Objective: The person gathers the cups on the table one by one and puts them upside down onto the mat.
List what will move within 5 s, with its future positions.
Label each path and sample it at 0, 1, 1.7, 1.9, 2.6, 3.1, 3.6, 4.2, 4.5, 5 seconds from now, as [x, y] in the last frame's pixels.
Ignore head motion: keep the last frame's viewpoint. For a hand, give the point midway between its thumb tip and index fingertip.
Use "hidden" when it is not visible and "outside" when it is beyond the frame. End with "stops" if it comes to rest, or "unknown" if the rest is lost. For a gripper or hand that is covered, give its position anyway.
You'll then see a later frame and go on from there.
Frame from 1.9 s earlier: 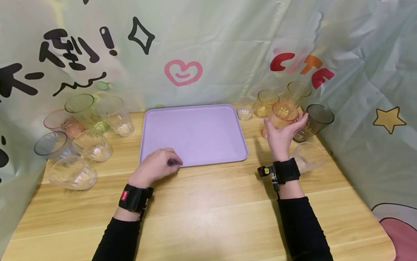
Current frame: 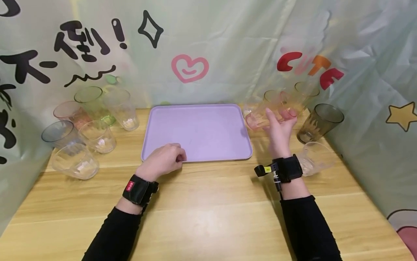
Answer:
tall pink translucent cup: [270, 116] [226, 122] [211, 131] [210, 133] [199, 117] [188, 90] [163, 92] [160, 100] stops
left hand: [185, 163] [196, 141] [201, 141] [201, 142] [191, 124] [181, 93] [159, 85] [155, 88] [156, 90] [160, 91]
right hand: [282, 110] [242, 117] [220, 128] [218, 131] [236, 117] [252, 121] [254, 136] [253, 140] stops

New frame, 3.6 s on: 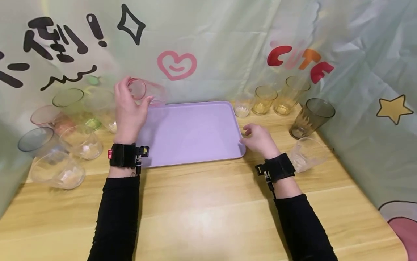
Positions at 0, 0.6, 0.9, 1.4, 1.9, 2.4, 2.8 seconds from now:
tall pink translucent cup: [148, 92] [145, 101] [146, 103] stops
left hand: [143, 85] [140, 88] [141, 90] [145, 91] [149, 91] [149, 94] [149, 90]

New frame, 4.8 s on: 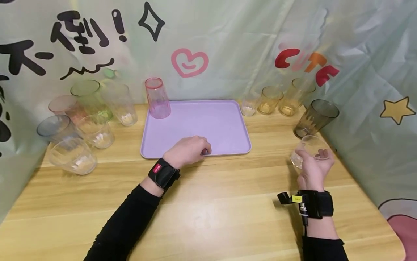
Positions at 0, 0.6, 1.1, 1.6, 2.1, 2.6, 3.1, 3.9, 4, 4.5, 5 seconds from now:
short clear faceted cup: [309, 152] [291, 136] [255, 115] [216, 118] [214, 119] [207, 111] [176, 96] [156, 104] [156, 105] [157, 117] [157, 117]
left hand: [210, 157] [209, 156] [213, 139] [216, 121] [215, 123] [207, 113] [177, 93] [157, 93] [158, 96] [163, 106] [163, 108]
right hand: [317, 149] [301, 131] [266, 109] [231, 107] [223, 111] [232, 110] [247, 117] [252, 135] stops

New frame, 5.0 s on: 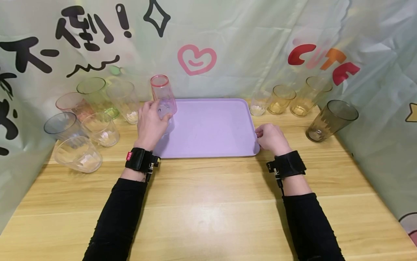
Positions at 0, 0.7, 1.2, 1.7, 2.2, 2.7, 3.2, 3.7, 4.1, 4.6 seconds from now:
tall dark gray translucent cup: [331, 120] [331, 120] [331, 120] [331, 120] [331, 120] [333, 119] [321, 116] [303, 103] [276, 99] [235, 114]
left hand: [168, 107] [167, 106] [200, 115] [219, 154] [217, 159] [217, 158] [217, 158] [216, 157] [223, 133] [221, 124]
right hand: [262, 136] [259, 132] [290, 101] [342, 102] [344, 114] [340, 117] [331, 111] [317, 99] [291, 94] [248, 105]

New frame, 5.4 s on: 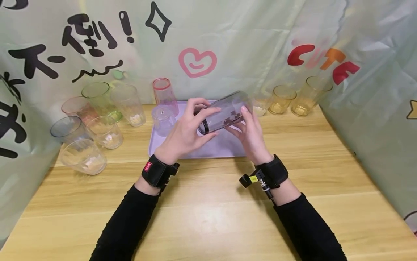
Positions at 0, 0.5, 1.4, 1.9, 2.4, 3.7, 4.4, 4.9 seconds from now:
tall dark gray translucent cup: [225, 113] [201, 111] [177, 124] [168, 133] [165, 135] stops
left hand: [222, 122] [200, 110] [181, 111] [174, 117] [170, 122] [191, 112] [226, 155] [224, 157]
right hand: [245, 105] [253, 113] [263, 136] [264, 136] [264, 136] [260, 122] [274, 108] [270, 106]

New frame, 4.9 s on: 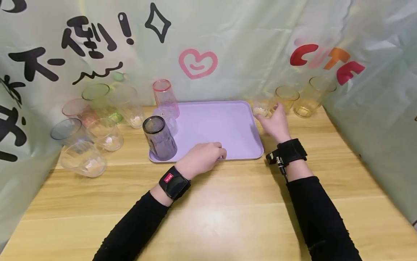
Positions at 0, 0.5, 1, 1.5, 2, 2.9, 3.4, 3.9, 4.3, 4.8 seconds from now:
small clear cup: [262, 105] [262, 105] [263, 103] [264, 104] [246, 107] [227, 119] [218, 124] [216, 113] [210, 95] [194, 97]
left hand: [225, 160] [224, 159] [224, 158] [222, 159] [224, 153] [226, 126] [227, 127] [222, 112] [216, 91] [200, 92]
right hand: [272, 107] [270, 102] [269, 101] [270, 100] [261, 104] [236, 118] [234, 123] [262, 127] [262, 139] [263, 140]

